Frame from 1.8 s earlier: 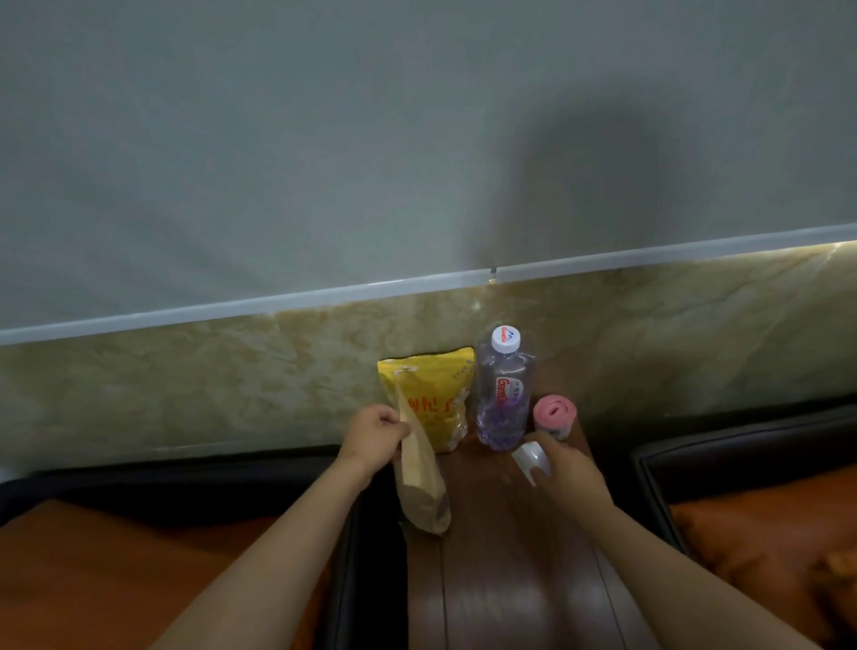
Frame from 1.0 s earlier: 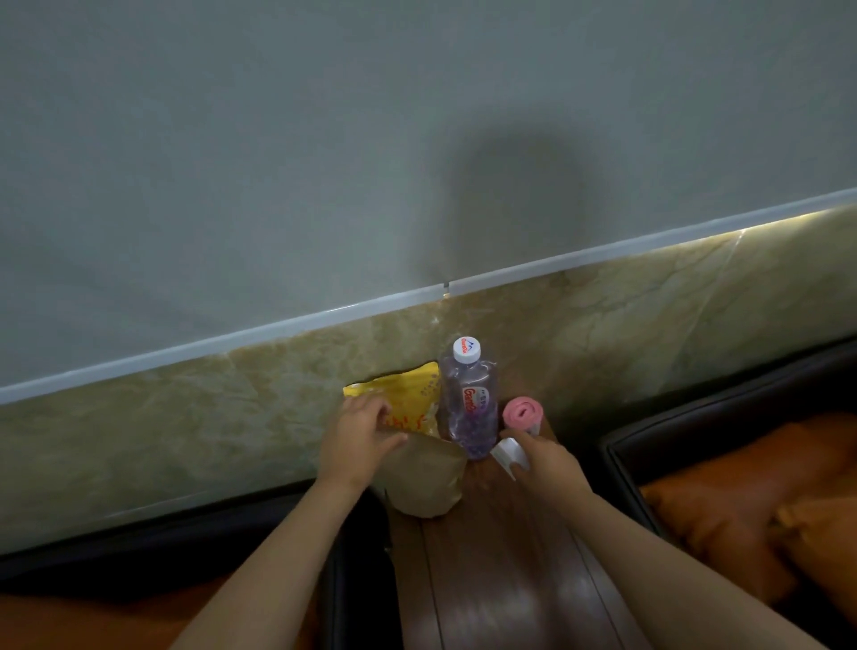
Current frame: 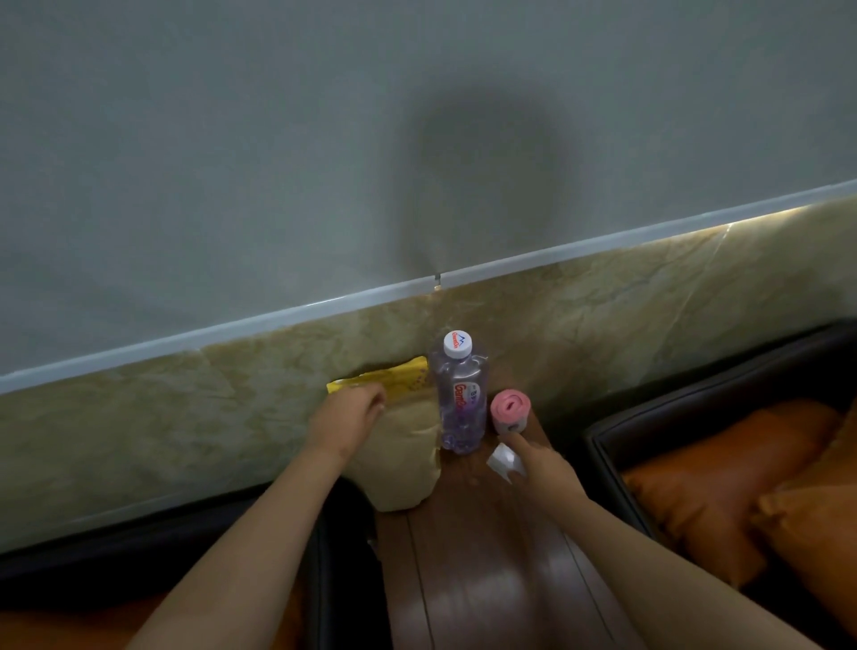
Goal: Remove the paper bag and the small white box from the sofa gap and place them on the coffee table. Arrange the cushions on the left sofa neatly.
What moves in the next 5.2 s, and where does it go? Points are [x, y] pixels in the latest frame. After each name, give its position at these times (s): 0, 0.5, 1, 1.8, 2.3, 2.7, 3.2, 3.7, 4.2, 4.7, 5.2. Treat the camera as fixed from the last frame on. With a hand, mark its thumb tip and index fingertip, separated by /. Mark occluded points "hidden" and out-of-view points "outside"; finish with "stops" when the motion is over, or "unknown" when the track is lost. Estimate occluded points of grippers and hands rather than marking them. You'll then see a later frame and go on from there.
brown paper bag: [398, 453] [407, 457] [379, 451] [390, 454] [390, 454] [392, 454] [401, 452] [404, 455] stops
small white box: [505, 461] [496, 483] [517, 474] [508, 403] [511, 398] stops
left hand: [379, 408]/[380, 406] [394, 432]/[392, 397] [471, 461]/[468, 419] [497, 487]/[487, 464] [454, 518]/[443, 500] [398, 505]/[347, 485] [392, 469]/[369, 453] [396, 477]/[370, 456] [395, 516]/[354, 488] [436, 600]/[381, 541] outside
right hand: [508, 469]/[500, 430] [502, 486]/[497, 466] [526, 476]/[521, 457] [525, 397]/[525, 395] [512, 424]/[523, 404] [425, 500]/[433, 447] [417, 471]/[420, 447] [426, 481]/[433, 451] [406, 523]/[451, 471] [457, 602]/[465, 515] outside/[461, 644]

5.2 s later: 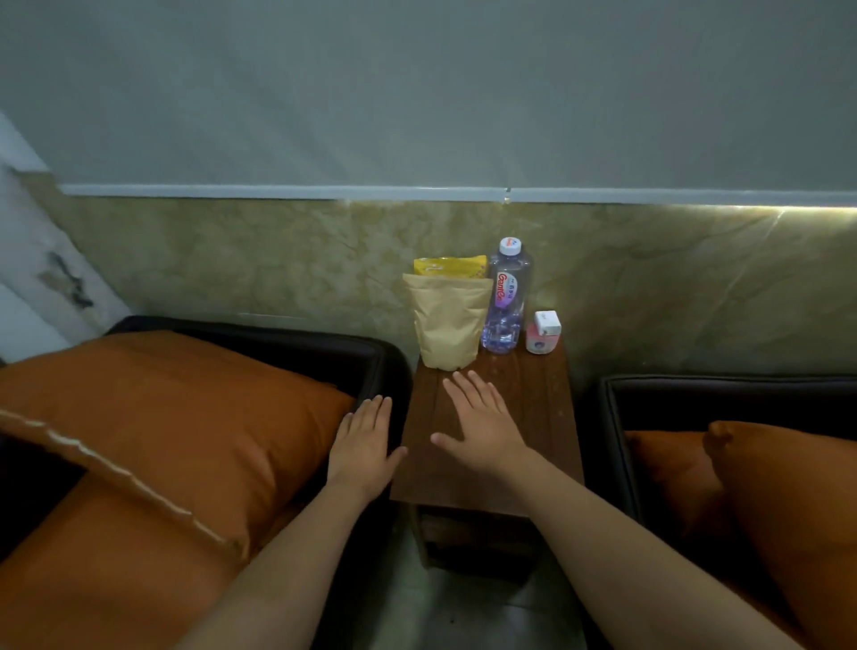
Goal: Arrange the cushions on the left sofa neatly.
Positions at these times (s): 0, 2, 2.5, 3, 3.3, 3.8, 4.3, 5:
small orange cushion: [114, 576] [114, 576] [114, 576] [145, 548] [159, 545] [156, 552] [103, 591] [102, 583]
left hand: [406, 435]/[386, 386] outside [16, 608]/[70, 521] [86, 587]/[108, 498] [91, 579]/[123, 490] [82, 588]/[112, 511] [5, 601]/[62, 513] [34, 587]/[33, 607]
right hand: [431, 428]/[446, 371] [23, 573]/[69, 505] [65, 588]/[129, 526] [98, 625]/[160, 532] [128, 605]/[167, 514] [127, 614]/[158, 541] [28, 626]/[97, 544] [61, 582]/[126, 528]

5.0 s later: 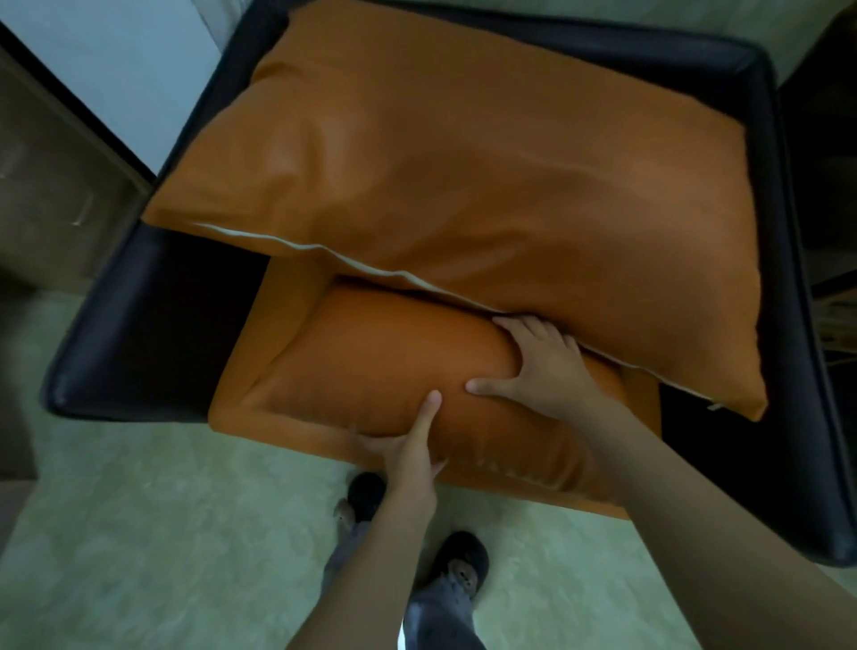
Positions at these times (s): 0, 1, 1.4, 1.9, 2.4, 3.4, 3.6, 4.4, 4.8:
large orange cushion: [482, 188] [482, 188] [482, 188] [482, 188] [482, 188] [485, 186] [484, 184] [464, 224] [456, 234]
small orange cushion: [442, 382] [169, 385] [174, 349] [211, 293] [499, 69] stops
small orange cushion: hidden hidden hidden hidden [597, 100] [597, 100] [597, 100] [597, 100] [573, 118]
left hand: [441, 388]/[374, 410] [203, 341]/[145, 308] [206, 308]/[153, 286] [233, 232]/[180, 218] [360, 154]/[304, 87] [647, 140]/[599, 134] [635, 143]/[584, 156] [579, 168]/[562, 196] [570, 179]/[546, 214]
right hand: [467, 382]/[493, 313] [216, 360]/[297, 343] [222, 322]/[292, 320] [263, 250]/[322, 256] [364, 177]/[405, 142] [715, 122]/[754, 94] [719, 131]/[754, 106] [600, 201]/[636, 194] [593, 219]/[606, 226]

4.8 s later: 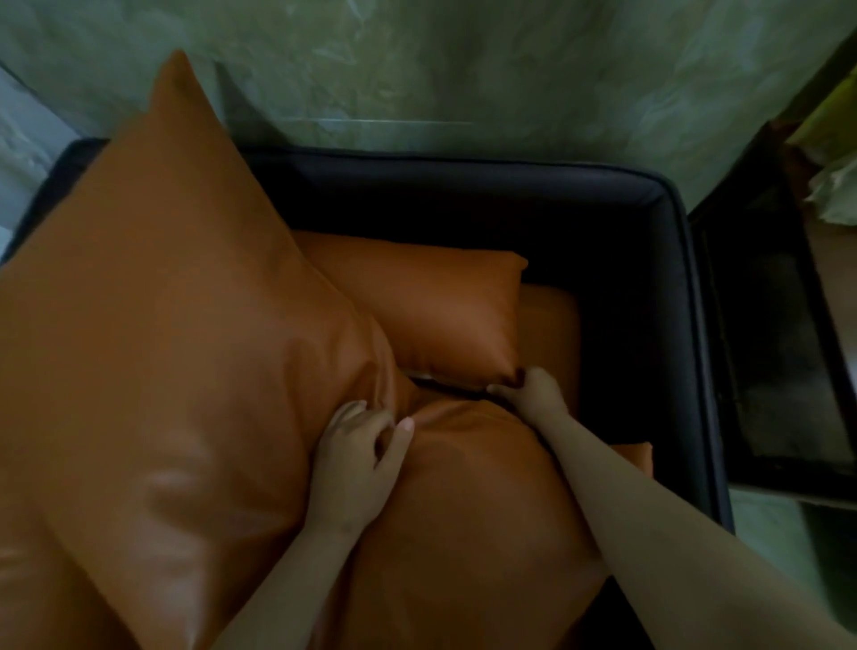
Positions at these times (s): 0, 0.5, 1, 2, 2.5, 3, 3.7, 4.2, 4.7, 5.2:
large orange cushion: [288, 462] [283, 465] [277, 458] [240, 509] [250, 488] [203, 616] outside stops
small orange cushion: [422, 308] [429, 295] [531, 323] outside outside outside outside outside outside outside
left hand: [405, 414]/[389, 446] [399, 422]/[385, 451] [394, 441]/[366, 478] [276, 475]/[230, 510] [276, 410]/[255, 408] [323, 544]/[318, 436] outside outside outside outside
right hand: [488, 385]/[511, 383] [500, 362]/[506, 364] [604, 345]/[606, 370] outside outside outside outside outside outside outside

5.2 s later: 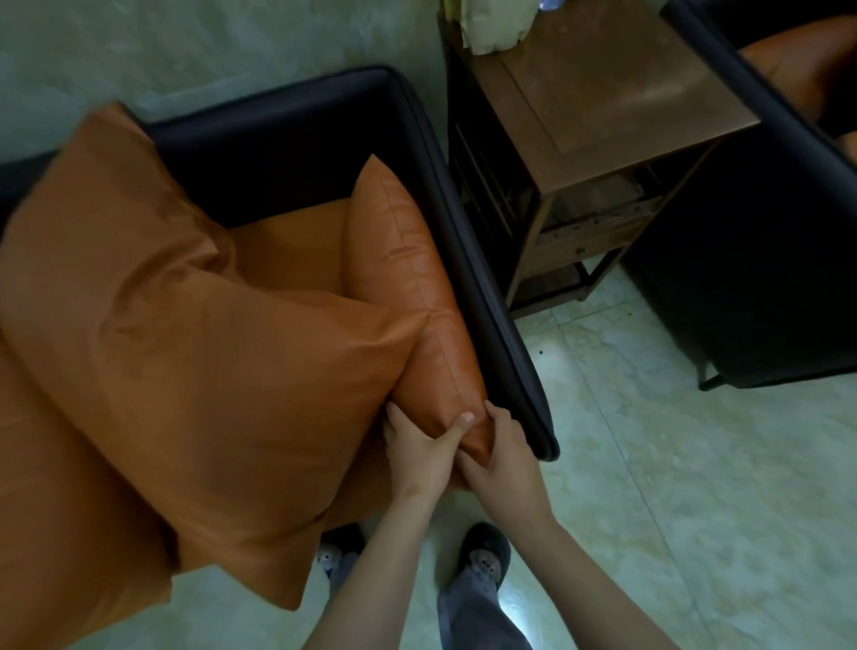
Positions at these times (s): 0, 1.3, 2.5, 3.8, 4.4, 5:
large orange cushion: [194, 355] [167, 351] [119, 312] outside [184, 200] [183, 196]
small orange cushion: [415, 308] [365, 253] stops
left hand: [470, 413]/[388, 392] [231, 275]/[233, 254] [140, 194]/[114, 213] outside [118, 146]/[109, 174] [118, 126]/[118, 157]
right hand: [452, 447]/[486, 396] [230, 320]/[264, 265] [210, 277]/[242, 333] outside [224, 104]/[252, 120] [223, 96]/[247, 109]

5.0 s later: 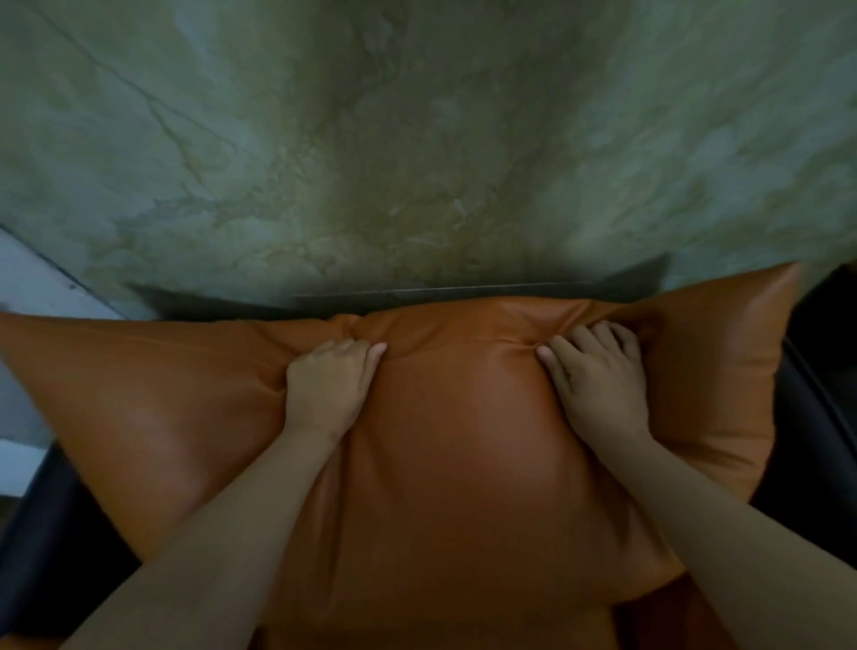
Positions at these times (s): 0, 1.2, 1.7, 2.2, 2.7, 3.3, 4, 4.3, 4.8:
large orange cushion: [428, 456] [439, 468] [451, 459] [428, 455] [437, 436] [438, 406] [464, 390] stops
left hand: [379, 343]/[357, 374] [406, 411]/[371, 377] [406, 391]/[369, 376] [325, 405]/[285, 398] [342, 369]/[291, 351] [407, 469]/[400, 379] outside outside outside
right hand: [546, 342]/[558, 353] [591, 372]/[600, 374] [592, 340]/[601, 346] [519, 380]/[547, 374] [524, 349]/[555, 347] [485, 442]/[486, 383] outside outside outside

